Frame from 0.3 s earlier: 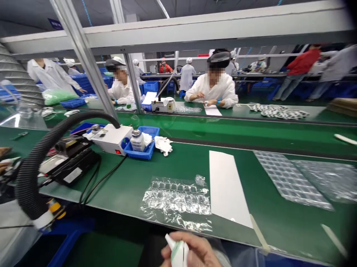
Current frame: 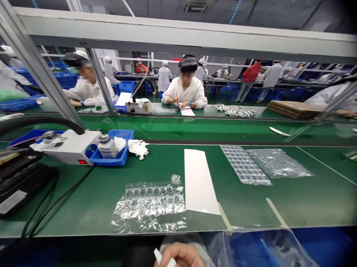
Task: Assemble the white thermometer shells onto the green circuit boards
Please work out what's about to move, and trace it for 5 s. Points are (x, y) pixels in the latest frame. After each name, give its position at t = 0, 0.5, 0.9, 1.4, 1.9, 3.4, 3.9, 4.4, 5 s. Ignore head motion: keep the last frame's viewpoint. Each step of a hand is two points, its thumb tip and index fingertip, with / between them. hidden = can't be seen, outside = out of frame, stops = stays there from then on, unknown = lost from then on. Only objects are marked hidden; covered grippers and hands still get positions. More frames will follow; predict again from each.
white thermometer body with green circuit board: hidden (198, 199) (204, 182) (202, 187) (192, 198) (177, 180) (178, 119) stops
white thermometer front shell: hidden (201, 200) (206, 183) (205, 189) (193, 199) (178, 182) (179, 119) stops
white wiping cloth: (138, 148) (138, 148) (138, 148) (138, 148) (138, 148) (138, 148) (138, 148) (138, 148) (130, 141)
white thermometer body with green circuit board: hidden hidden hidden hidden hidden hidden hidden (162, 157) (172, 158)

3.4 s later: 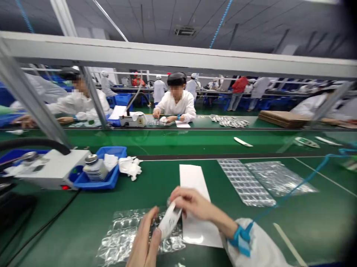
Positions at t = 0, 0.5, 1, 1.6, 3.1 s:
white thermometer body with green circuit board: (169, 220) (171, 138) stops
white thermometer front shell: (171, 222) (172, 138) stops
white wiping cloth: (131, 167) (131, 167) (131, 167) (120, 163) (80, 176)
white thermometer body with green circuit board: hidden hidden (156, 178) (167, 180) outside
left hand: (150, 221)/(151, 206) (136, 185)/(141, 178) (155, 198)/(162, 189) (98, 147)/(99, 148) outside/(170, 265)
right hand: (175, 198)/(171, 199) (176, 155)/(176, 152) (151, 179)/(157, 166) (161, 176)/(166, 164) (158, 260)/(152, 266)

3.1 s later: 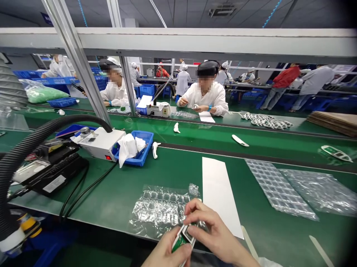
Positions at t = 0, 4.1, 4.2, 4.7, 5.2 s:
white thermometer body with green circuit board: (182, 240) hidden (131, 261) outside outside
white thermometer front shell: hidden (154, 252) (144, 256) outside outside
right hand: (188, 225)/(183, 228) (153, 234)/(163, 236) (141, 246)/(149, 242) (27, 257)/outside (30, 252)/outside

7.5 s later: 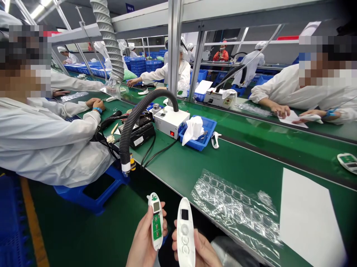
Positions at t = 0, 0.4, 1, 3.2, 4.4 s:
white thermometer body with green circuit board: (156, 221) (160, 224) (186, 224) hidden (295, 239)
white thermometer front shell: (186, 232) (188, 232) (194, 234) hidden (300, 244)
left hand: (153, 205)/(162, 203) (159, 208)/(167, 206) (194, 226)/(190, 212) unknown
right hand: (193, 230)/(178, 225) (196, 230)/(179, 231) (196, 247)/(186, 222) outside/(356, 215) (311, 223)/(314, 235)

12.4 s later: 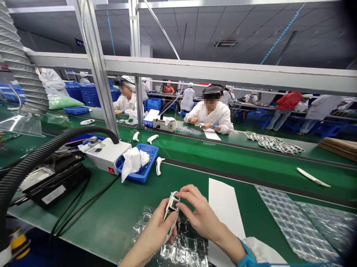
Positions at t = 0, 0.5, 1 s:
white thermometer body with green circuit board: (172, 212) (151, 207) (126, 203)
small clear protective film: hidden (182, 199) (197, 213)
left hand: (179, 210)/(178, 203) (157, 206)/(155, 200) (133, 201)/(130, 196)
right hand: (181, 203)/(175, 199) (191, 198)/(189, 204) (201, 211)/(199, 212)

